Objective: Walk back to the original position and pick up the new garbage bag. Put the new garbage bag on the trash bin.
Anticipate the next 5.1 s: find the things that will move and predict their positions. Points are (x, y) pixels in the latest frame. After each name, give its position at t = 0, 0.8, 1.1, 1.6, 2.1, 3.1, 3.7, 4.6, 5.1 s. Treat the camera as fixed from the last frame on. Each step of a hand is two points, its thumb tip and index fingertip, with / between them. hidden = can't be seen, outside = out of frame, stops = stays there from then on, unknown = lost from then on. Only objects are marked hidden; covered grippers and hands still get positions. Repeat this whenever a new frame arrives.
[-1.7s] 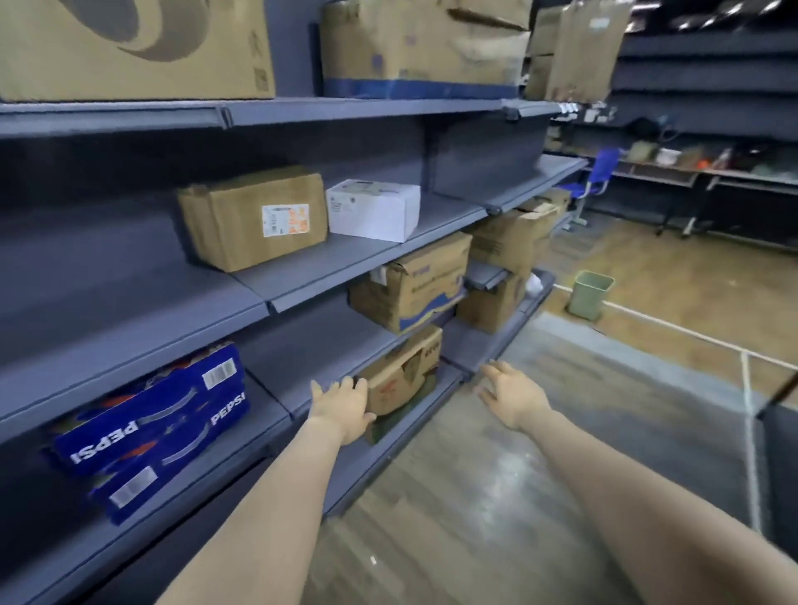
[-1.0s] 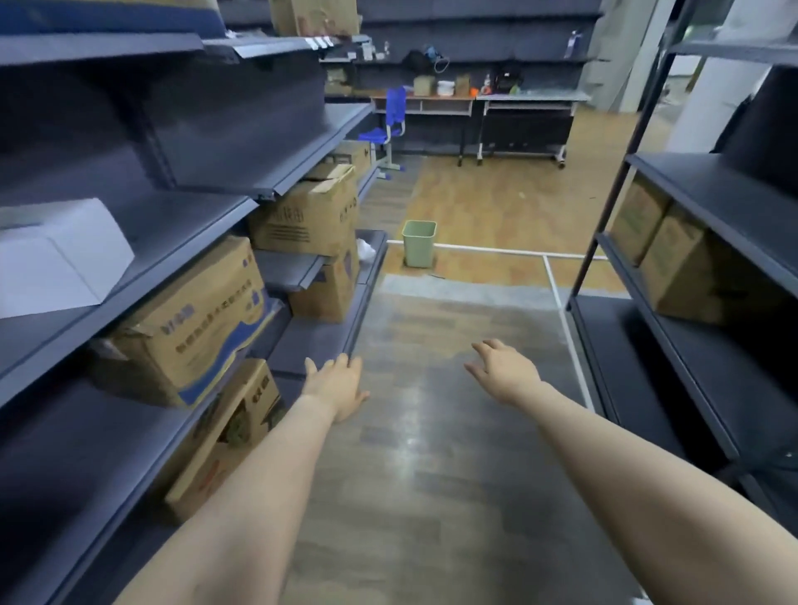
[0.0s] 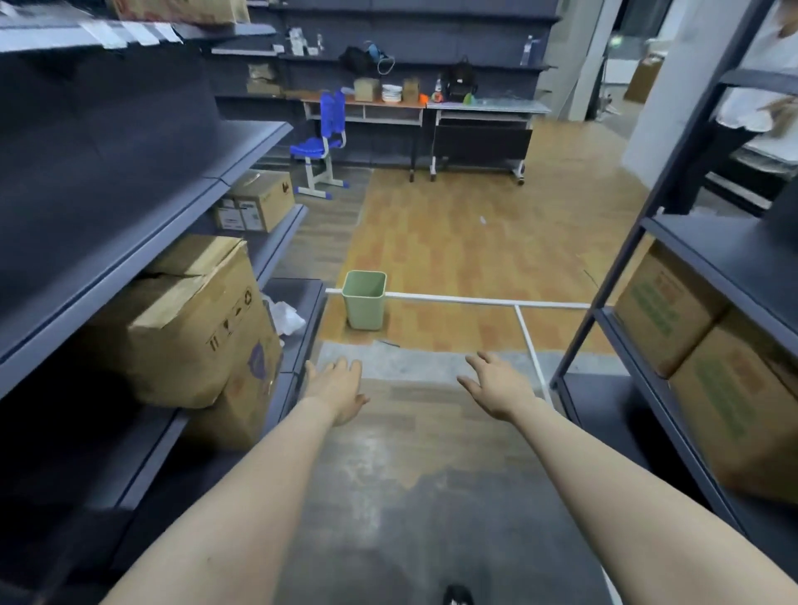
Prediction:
white plastic garbage bag: (286, 318) (286, 318) (286, 318) (286, 318) (286, 318) (286, 318) (286, 318) (295, 307) (318, 304)
left hand: (366, 393)/(353, 371) (375, 240)/(363, 237) (377, 211)/(364, 210) (370, 196)/(357, 197) (337, 205)/(323, 207) (323, 288)/(311, 287) (304, 309)/(289, 303) (301, 312)/(299, 316) (321, 315)/(321, 310)
right hand: (460, 375)/(468, 358) (420, 211)/(419, 208) (416, 192)/(414, 190) (388, 168)/(382, 168) (346, 178)/(338, 179) (328, 260)/(318, 259) (328, 275)/(318, 272) (324, 276)/(313, 271) (321, 284)/(308, 275)

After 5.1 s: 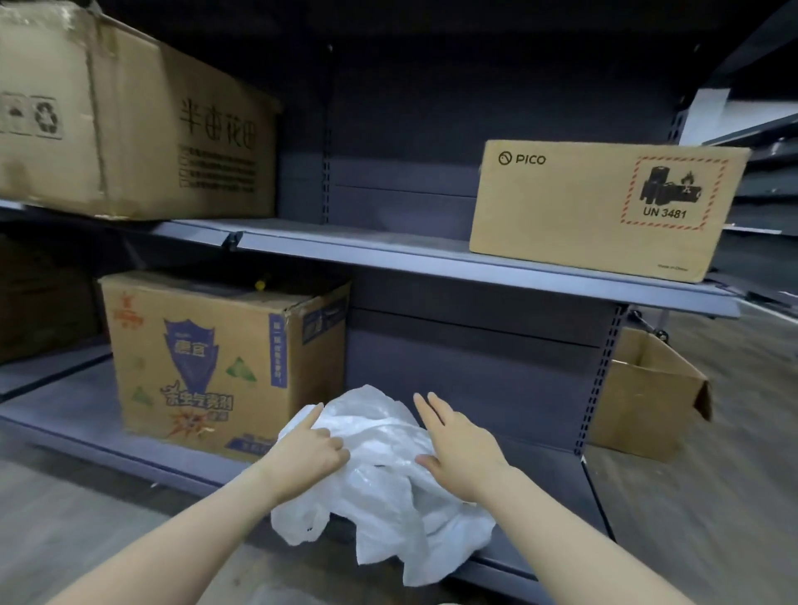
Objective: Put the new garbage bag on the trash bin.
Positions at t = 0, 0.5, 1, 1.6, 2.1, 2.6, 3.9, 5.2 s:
white plastic garbage bag: (380, 486) (379, 558) (318, 588) (288, 530) (340, 494) (402, 482) (444, 501) (440, 471)
left hand: (297, 472)/(313, 470) (299, 479)/(288, 500) (271, 500)/(272, 517) (235, 393)/(246, 396) (393, 368)/(354, 378) (215, 465)/(190, 460) (318, 490)/(320, 471) (292, 510)/(302, 495)
right hand: (414, 450)/(416, 388) (426, 517)/(446, 431) (384, 563)/(392, 471) (381, 478)/(390, 416) (452, 476)/(484, 387) (509, 439)/(497, 408) (485, 337)/(501, 337) (629, 548)/(579, 528)

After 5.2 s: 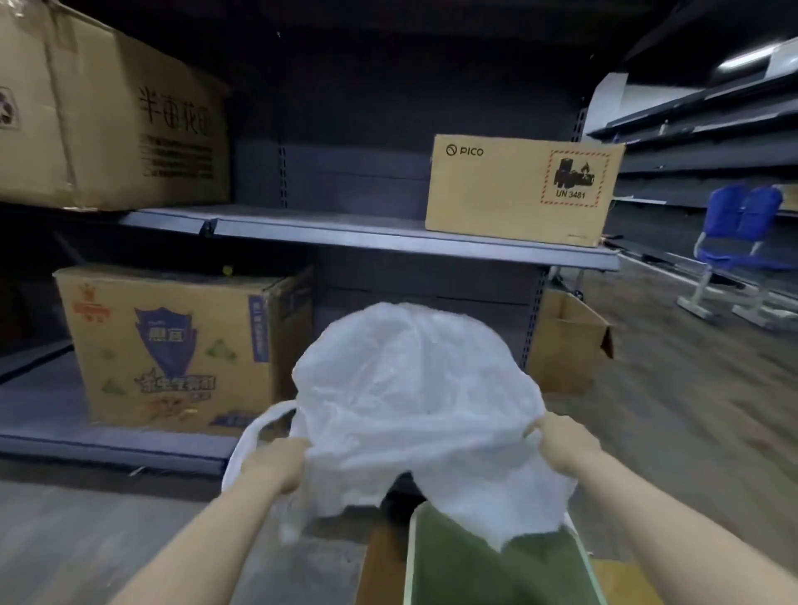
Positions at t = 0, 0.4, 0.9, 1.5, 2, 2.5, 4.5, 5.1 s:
white plastic garbage bag: (414, 412) (407, 459) (446, 382) (510, 487) (489, 507) hidden (529, 565) (495, 593)
left hand: (301, 453)/(304, 443) (332, 378)/(336, 385) (358, 288)/(401, 311) (599, 407)/(502, 296) (471, 434)/(481, 344) unknown
right hand: (552, 435)/(520, 431) (494, 368)/(484, 376) (541, 257)/(525, 316) (530, 297)/(520, 362) (525, 473)/(520, 372) unknown

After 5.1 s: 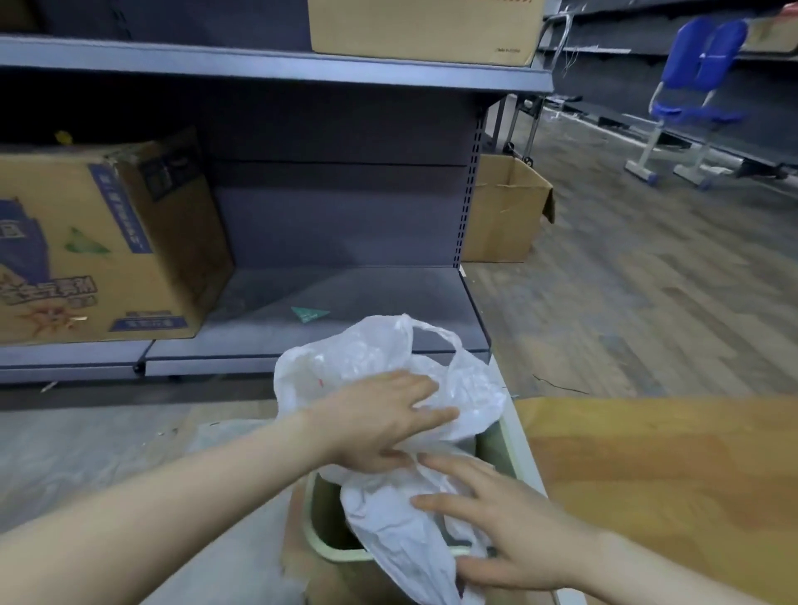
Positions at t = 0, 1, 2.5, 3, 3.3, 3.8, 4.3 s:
white plastic garbage bag: (397, 443) (409, 456) (381, 464) (394, 483) (424, 482) (425, 482) (406, 472)
left hand: (419, 452)/(456, 400) (371, 499)/(392, 469) (308, 536)/(308, 549) (316, 569)/(345, 567) (325, 587)/(324, 482) outside/(330, 463) (330, 527)/(331, 446)
right hand: (442, 558)/(409, 500) (474, 560)/(439, 537) (564, 509)/(502, 453) (441, 582)/(424, 546) unknown

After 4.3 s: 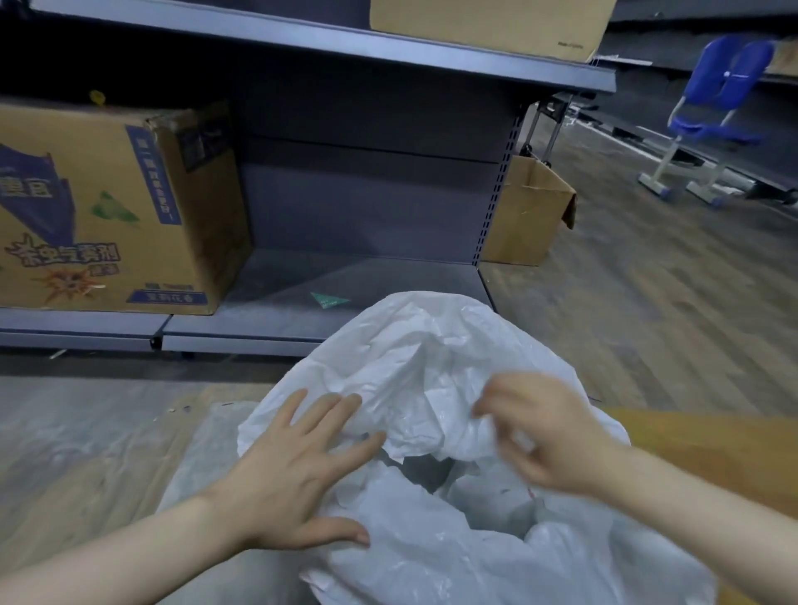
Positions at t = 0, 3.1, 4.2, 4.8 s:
white plastic garbage bag: (455, 468) (428, 459) (438, 470) (442, 471)
left hand: (376, 519)/(369, 436) (349, 548)/(327, 530) (407, 351)/(396, 364) (327, 363)/(325, 361)
right hand: (498, 423)/(475, 406) (396, 542)/(370, 516) (496, 361)/(507, 382) (515, 369)/(524, 356)

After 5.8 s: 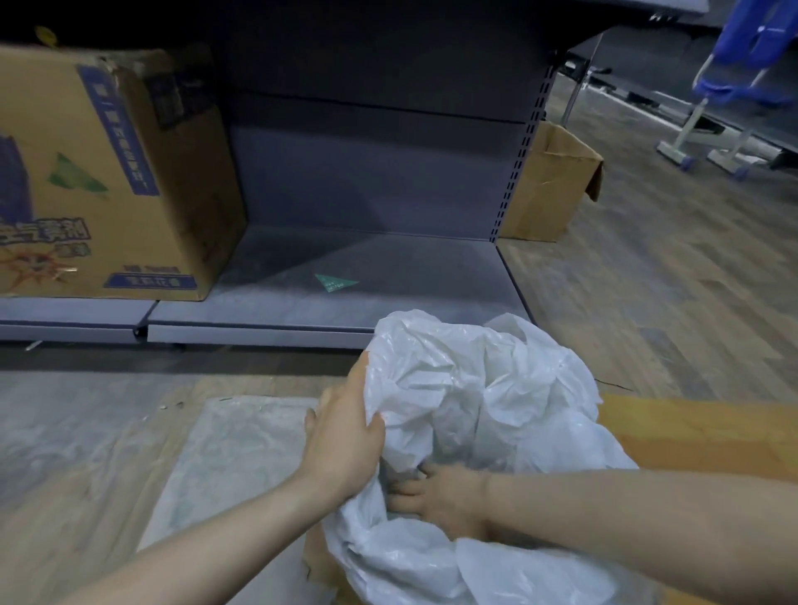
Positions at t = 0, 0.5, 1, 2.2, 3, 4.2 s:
white plastic garbage bag: (474, 468) (485, 462) (496, 455) (484, 485) (481, 492) (489, 467)

